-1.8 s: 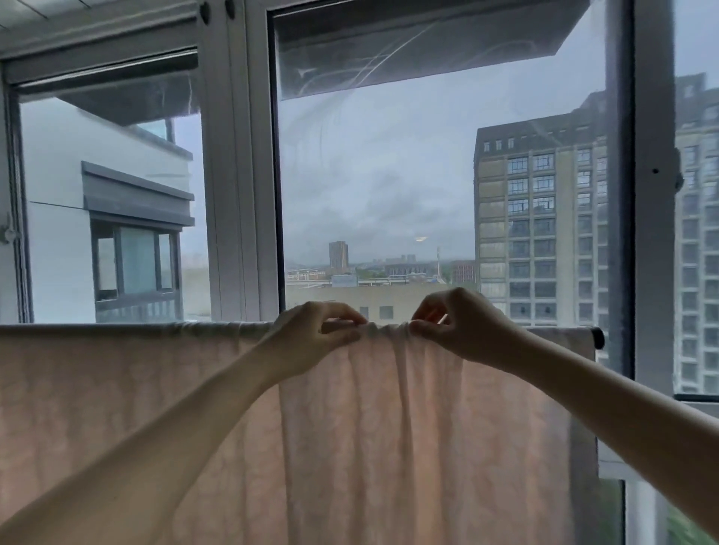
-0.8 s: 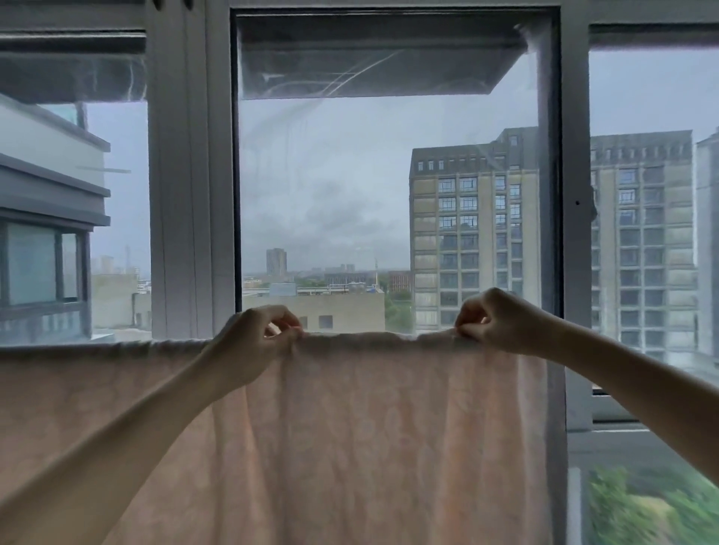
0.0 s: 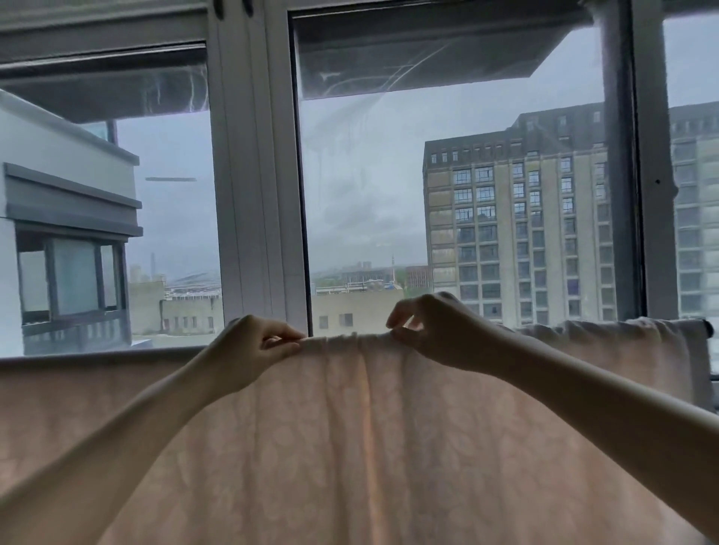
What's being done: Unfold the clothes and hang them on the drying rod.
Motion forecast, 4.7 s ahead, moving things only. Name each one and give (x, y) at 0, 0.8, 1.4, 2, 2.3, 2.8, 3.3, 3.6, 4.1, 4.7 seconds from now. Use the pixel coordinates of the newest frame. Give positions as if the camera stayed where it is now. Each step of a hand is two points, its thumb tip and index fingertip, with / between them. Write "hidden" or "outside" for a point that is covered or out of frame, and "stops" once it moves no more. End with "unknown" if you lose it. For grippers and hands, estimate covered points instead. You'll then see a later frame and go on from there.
pink leaf-patterned bed sheet: (326, 444) (301, 443) (324, 432) (357, 423) (351, 428) (272, 436) (192, 454) (193, 452) (221, 448) (153, 447)
left hand: (301, 345)/(307, 338) (308, 325)/(308, 331) (317, 325)/(317, 332) (370, 322)/(372, 329) (372, 328)/(373, 329) (231, 343)/(236, 348) (152, 355)/(153, 355) (170, 338)/(166, 342) (220, 329)/(224, 333) (110, 348)/(113, 355)
right hand: (390, 327)/(386, 323) (439, 319)/(435, 320) (471, 322)/(469, 327) (533, 309)/(532, 319) (471, 311)/(469, 316) (318, 335)/(323, 339) (268, 340)/(273, 341) (302, 315)/(301, 331) (336, 318)/(338, 326) (200, 341)/(206, 345)

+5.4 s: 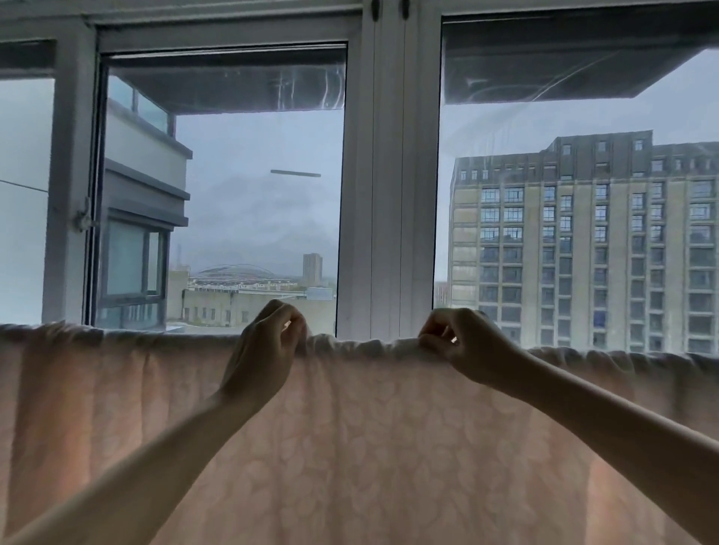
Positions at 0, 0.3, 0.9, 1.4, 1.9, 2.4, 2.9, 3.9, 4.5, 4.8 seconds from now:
pink leaf-patterned bed sheet: (365, 447) (365, 436) (313, 451) (286, 431) (216, 445) (241, 450) (222, 450) (206, 455) (204, 456) (187, 453)
left hand: (297, 321)/(299, 337) (312, 332)/(315, 342) (219, 335)/(231, 335) (227, 325)/(230, 346) (232, 335)/(242, 342) (262, 326)/(264, 333) (166, 339)/(171, 338) (216, 328)/(218, 332) (137, 336)/(145, 334) (161, 332)/(166, 329)
right hand: (420, 337)/(418, 338) (457, 337)/(457, 345) (360, 346)/(362, 345) (315, 346)/(321, 346) (258, 340)/(267, 339) (317, 330)/(322, 338) (288, 342)/(294, 337) (310, 326)/(311, 332) (291, 327)/(294, 338) (238, 332)/(243, 325)

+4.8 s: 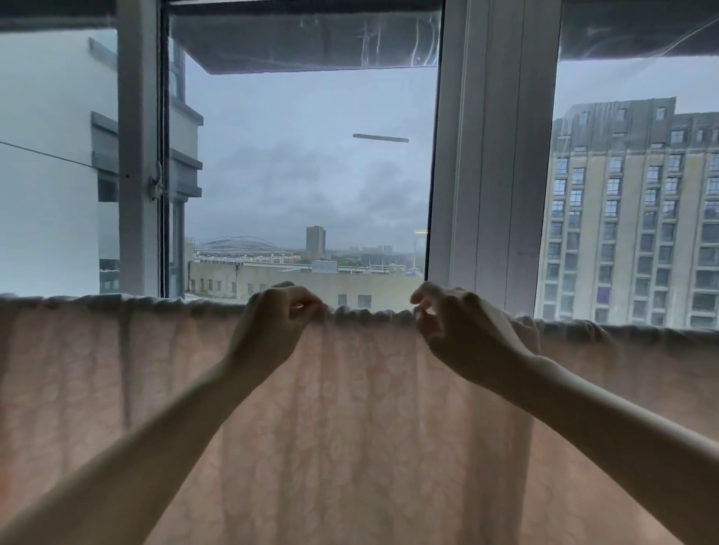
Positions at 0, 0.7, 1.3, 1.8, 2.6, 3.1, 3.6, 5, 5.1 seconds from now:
pink leaf-patterned bed sheet: (376, 433) (298, 429) (195, 420) (146, 422) (161, 417) (142, 430) (146, 422) (36, 401) (31, 398)
left hand: (318, 307)/(322, 303) (216, 308)/(224, 298) (127, 304)/(136, 297) (132, 288)/(130, 291) (75, 307)/(87, 299) (48, 321)/(55, 319) (25, 308)/(43, 296) outside outside
right hand: (415, 308)/(413, 301) (295, 310)/(301, 300) (189, 304)/(199, 289) (225, 286)/(233, 293) (160, 312)/(171, 296) (147, 324)/(157, 323) (111, 318)/(126, 296) outside/(19, 302) outside/(18, 301)

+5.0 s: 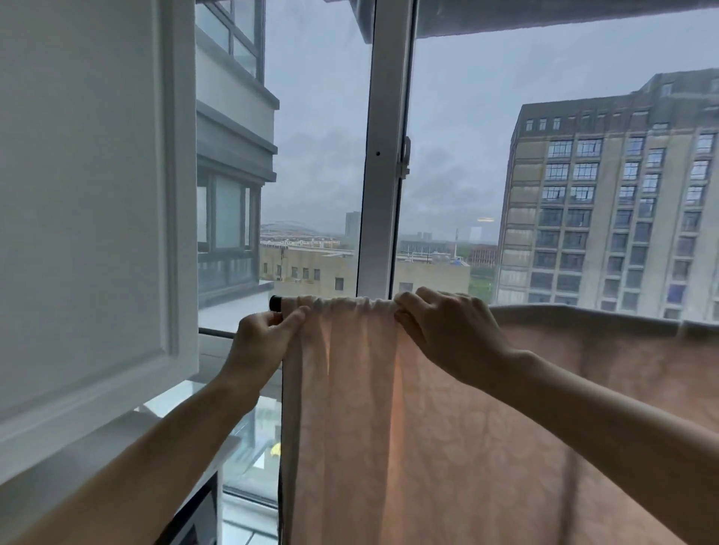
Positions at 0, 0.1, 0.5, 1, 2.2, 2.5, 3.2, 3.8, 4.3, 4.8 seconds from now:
pink leaf-patterned bed sheet: (483, 444) (486, 441) (498, 436) (448, 431) (457, 437) (434, 439) (376, 442) (406, 447) (384, 433) (403, 463)
left hand: (307, 307)/(302, 327) (337, 311)/(329, 329) (362, 307)/(357, 325) (223, 273)/(226, 278) (279, 302)/(269, 317) (249, 292)/(240, 304) (237, 360)/(234, 358) (256, 345)/(236, 365) (241, 294)/(236, 312) (291, 289)/(300, 296)
right hand: (395, 309)/(399, 307) (393, 306)/(396, 305) (400, 312)/(403, 312) (391, 310)/(401, 310) (420, 304)/(418, 304) (383, 288)/(386, 296) (291, 287)/(293, 297) (343, 299)/(347, 303) (344, 285)/(347, 291) (354, 323)/(338, 301)

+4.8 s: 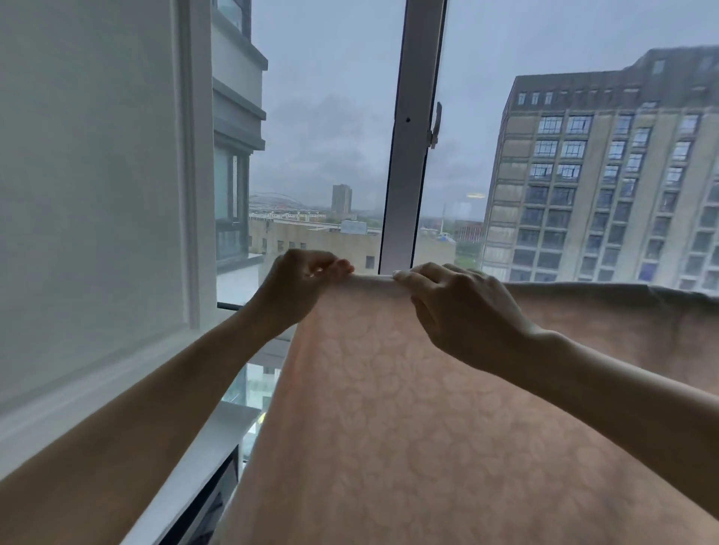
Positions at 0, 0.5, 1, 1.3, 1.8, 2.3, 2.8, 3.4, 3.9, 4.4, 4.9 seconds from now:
pink leaf-patterned bed sheet: (472, 433) (538, 416) (598, 438) (629, 444) (658, 436) (705, 443) outside outside outside outside outside
left hand: (345, 260)/(351, 268) (411, 278)/(415, 271) (419, 281)/(427, 281) (487, 293)/(490, 277) (499, 286)/(491, 276) (658, 294)/(643, 274) (672, 304)/(654, 282) outside (717, 332)/outside outside outside
right hand: (416, 296)/(396, 274) (574, 281)/(578, 302) (610, 314)/(593, 304) (614, 321)/(597, 310) (706, 288)/(690, 282) outside outside outside outside outside outside

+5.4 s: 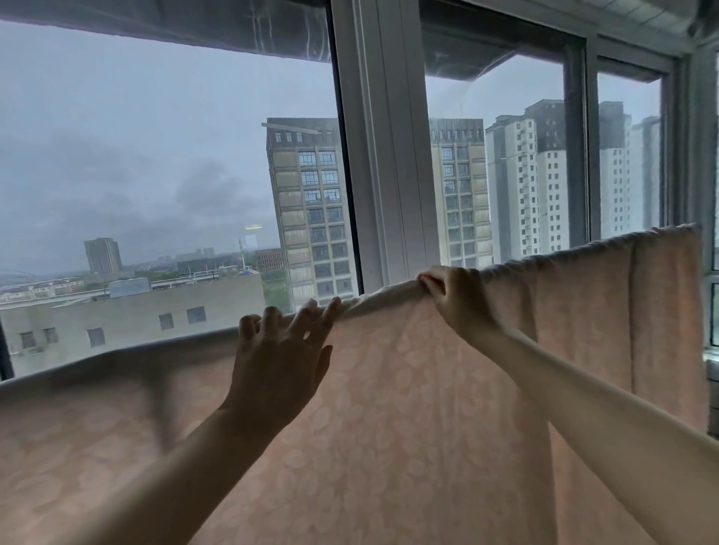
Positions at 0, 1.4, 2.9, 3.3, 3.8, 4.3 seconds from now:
pink leaf-patterned bed sheet: (416, 421) (446, 396) (488, 377) (497, 376) (500, 365) (488, 360)
left hand: (324, 345)/(326, 299) (392, 341)/(395, 290) (421, 316)/(399, 288) (423, 322)/(411, 284) (470, 308)/(448, 276) (454, 308)/(435, 275)
right hand: (422, 277)/(418, 277) (456, 270)/(453, 274) (473, 272)/(466, 267) (480, 255)/(476, 256) (494, 262)/(486, 264) (501, 262)/(497, 262)

